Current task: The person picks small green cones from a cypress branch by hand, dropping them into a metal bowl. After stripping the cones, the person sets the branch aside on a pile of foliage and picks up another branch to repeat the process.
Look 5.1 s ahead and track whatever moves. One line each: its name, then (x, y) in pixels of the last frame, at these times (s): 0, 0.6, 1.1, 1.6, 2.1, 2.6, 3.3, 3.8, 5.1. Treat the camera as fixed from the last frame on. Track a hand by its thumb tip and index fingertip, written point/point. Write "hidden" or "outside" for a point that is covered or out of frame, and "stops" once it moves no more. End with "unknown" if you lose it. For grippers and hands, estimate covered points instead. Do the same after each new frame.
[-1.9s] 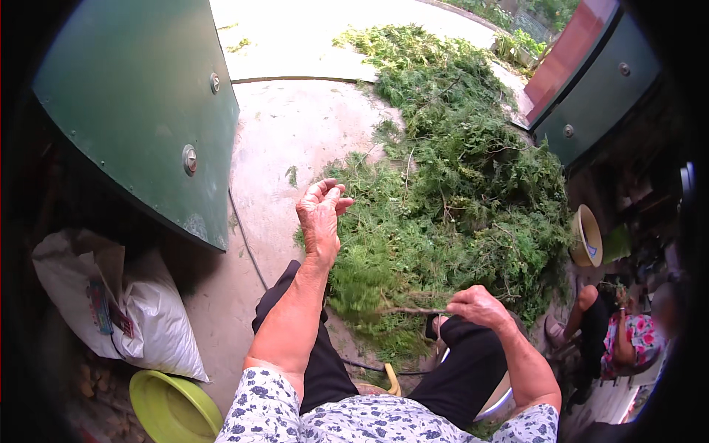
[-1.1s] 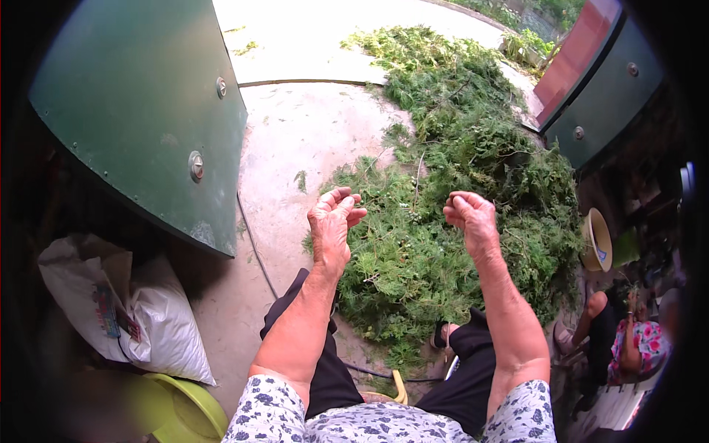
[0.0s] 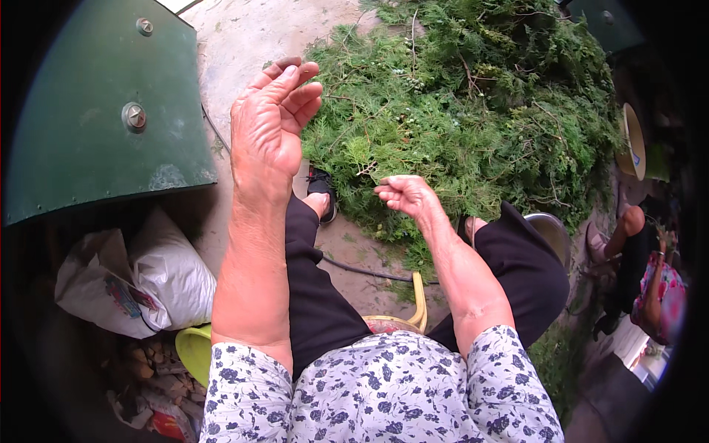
feathery cypress sprig: (371, 161) (402, 132) (436, 120) (425, 123) (440, 136) (441, 132) (443, 127) (429, 128) (445, 126)
left hand: (287, 68)/(291, 62) (311, 64)/(313, 58) (393, 93)/(382, 83) (421, 83)/(413, 70) (452, 107)/(449, 96) (460, 114)/(457, 103) (462, 99)/(456, 95) (439, 83)/(434, 82) (446, 99)/(443, 99)
right hand: (390, 174)/(384, 177) (393, 161)/(388, 168) (405, 175)/(401, 171) (471, 119)/(463, 108) (464, 117)/(469, 91) (482, 95)/(475, 98) (477, 94)/(462, 96) (448, 134)/(448, 104) (461, 108)/(460, 101)

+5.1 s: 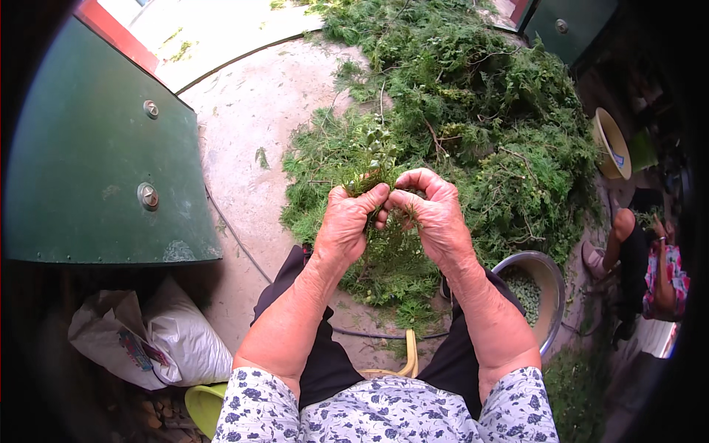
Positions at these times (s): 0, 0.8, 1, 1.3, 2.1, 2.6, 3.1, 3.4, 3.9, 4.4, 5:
feathery cypress sprig: (385, 208) (386, 209) (388, 211) (390, 215) (388, 215) (386, 213) (383, 218) (383, 218) (387, 219) (395, 229) (398, 227)
handful of small green cones: hidden (419, 197) (420, 195) (422, 192) (426, 185) (412, 197) (413, 203) (411, 199) (417, 206) (550, 257) hidden
left hand: (384, 185)/(384, 185) (388, 182)/(396, 190) (388, 192)/(397, 191) (383, 216)/(398, 197) (384, 226)/(395, 197) (389, 210)/(396, 192) (385, 193)/(396, 200) (385, 185)/(393, 196) (395, 190)/(398, 197) (392, 182)/(389, 178) (407, 196)/(412, 189)
right hand: (395, 191)/(397, 184) (423, 165)/(414, 164) (428, 164)/(419, 169) (432, 167)/(421, 179) (444, 160)/(423, 171) (420, 172)/(407, 180) (414, 176)/(402, 179) (417, 173)/(405, 178) (422, 176)/(407, 183) (554, 247)/(552, 242) (549, 250)/(549, 238)

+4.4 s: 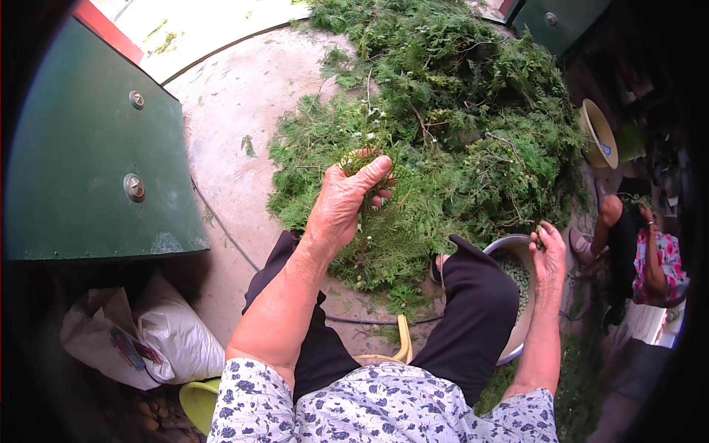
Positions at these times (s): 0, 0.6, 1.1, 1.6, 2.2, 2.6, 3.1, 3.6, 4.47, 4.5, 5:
handful of small green cones: hidden hidden hidden hidden hidden hidden hidden hidden (416, 195) (416, 195) (427, 177)
left hand: (382, 161)/(379, 158) (397, 175)/(401, 168) (411, 193)/(411, 203) (404, 176)/(407, 169) (402, 183)/(395, 181) (395, 178)/(392, 177) (396, 179)/(396, 172) (395, 174)/(398, 176) (394, 172)/(395, 169) (393, 172)/(395, 169) (402, 185)/(399, 190)
right hand: (542, 228)/(540, 223) (538, 230)/(537, 219) (398, 186)/(397, 178) (429, 169)/(428, 163) (404, 176)/(407, 167) (421, 175)/(425, 169) (414, 165)/(411, 164) (421, 167)/(416, 174) (416, 171)/(410, 166) (417, 170)/(412, 165) (400, 180)/(406, 168)

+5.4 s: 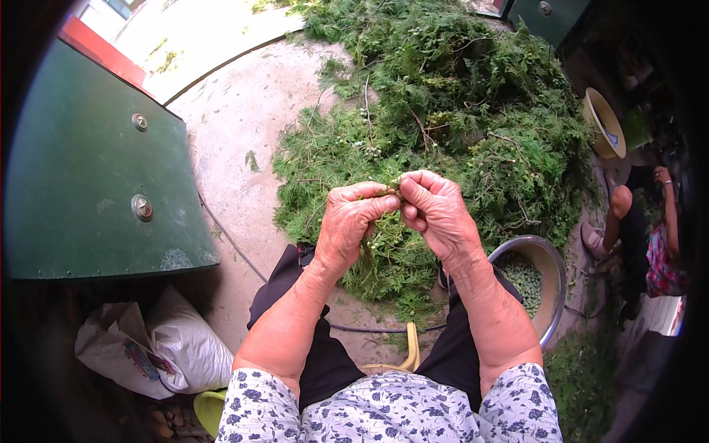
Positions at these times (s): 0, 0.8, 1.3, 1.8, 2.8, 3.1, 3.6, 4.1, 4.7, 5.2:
feathery cypress sprig: (381, 221) (382, 226) (326, 230) (319, 230) (374, 268) hidden hidden hidden hidden hidden
small cypress twig with green cones: hidden hidden hidden hidden hidden hidden (381, 244) (370, 248) (375, 198) (377, 188)
left hand: (395, 198)/(394, 201) (392, 192)/(394, 191) (278, 151)/(303, 157) (249, 189)/(280, 162) (205, 179)/(215, 185) (196, 180)/(207, 183) (213, 168)/(223, 171) (229, 160)/(241, 164) (357, 212)/(355, 209) (373, 196)/(369, 190)
right hand: (405, 182)/(401, 183) (421, 175)/(409, 182) (540, 231)/(538, 220) (538, 247)/(534, 239) (407, 224)/(404, 220) (407, 94)/(406, 87) (394, 248)/(391, 241) (370, 254)/(368, 248) (374, 225)/(369, 219) (388, 205)/(388, 190)

